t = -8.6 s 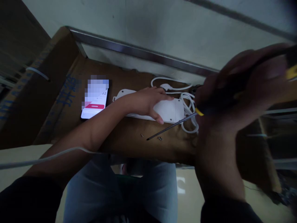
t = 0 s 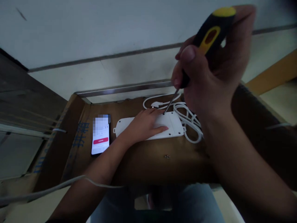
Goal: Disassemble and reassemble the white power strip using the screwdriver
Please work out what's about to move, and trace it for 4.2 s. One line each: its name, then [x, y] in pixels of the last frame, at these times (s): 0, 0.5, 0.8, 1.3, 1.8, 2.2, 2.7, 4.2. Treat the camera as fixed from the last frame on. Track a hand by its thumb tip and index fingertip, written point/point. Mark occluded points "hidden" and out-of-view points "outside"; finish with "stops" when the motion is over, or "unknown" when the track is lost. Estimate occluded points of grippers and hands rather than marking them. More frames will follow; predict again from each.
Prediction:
black and yellow screwdriver: [184, 81] [188, 80] [185, 80] [187, 82] [184, 80] [184, 80] [183, 80] [202, 75]
left hand: [168, 128]/[164, 113] [171, 134]/[164, 113] [171, 135]/[164, 112] [171, 136]/[165, 113] [171, 136]/[164, 112] [171, 136]/[165, 112] [171, 136]/[164, 112] [180, 140]/[171, 112]
right hand: [196, 42]/[210, 30] [207, 34]/[226, 20] [195, 42]/[219, 25] [197, 41]/[216, 30] [226, 21]/[205, 22] [197, 41]/[214, 27] [186, 39]/[217, 50] [209, 28]/[216, 38]

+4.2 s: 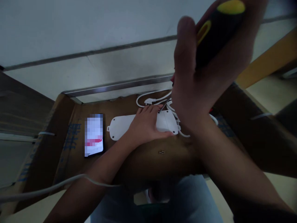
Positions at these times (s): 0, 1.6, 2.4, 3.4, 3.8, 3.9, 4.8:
black and yellow screwdriver: [188, 68] hidden [157, 114] [167, 103] [181, 91] [183, 89] [192, 82]
small metal screw: [162, 152] [162, 152] [162, 152] [155, 148] [156, 143] [156, 141] [160, 136]
left hand: [173, 135]/[164, 108] [162, 136]/[161, 103] [161, 137]/[160, 110] [145, 119]/[152, 116] [152, 136]/[159, 137] [156, 144]/[159, 140] [161, 141]/[159, 142]

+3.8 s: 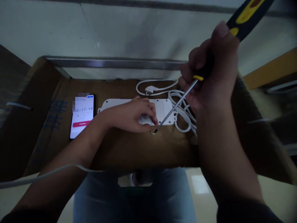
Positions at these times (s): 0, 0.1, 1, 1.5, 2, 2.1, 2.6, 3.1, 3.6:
black and yellow screwdriver: [200, 74] [204, 72] [215, 66] [218, 66] [187, 86] [181, 89] [175, 94] [201, 75] [219, 65]
small metal screw: [154, 133] [154, 131] [159, 127] [165, 137] [165, 137] [165, 137] [165, 137] [159, 130] [160, 124]
left hand: [149, 126]/[156, 127] [152, 134]/[156, 131] [157, 132]/[155, 133] [160, 127]/[160, 129] [155, 134]/[154, 138] [155, 134]/[155, 137] [154, 125]/[159, 132] [159, 138]/[156, 132] [161, 127]/[159, 128]
right hand: [213, 20]/[203, 66] [221, 17]/[207, 63] outside/[219, 56] outside/[220, 57] [181, 46]/[182, 83] [170, 56]/[176, 87] [167, 58]/[170, 91] [230, 2]/[196, 69] outside/[222, 56]

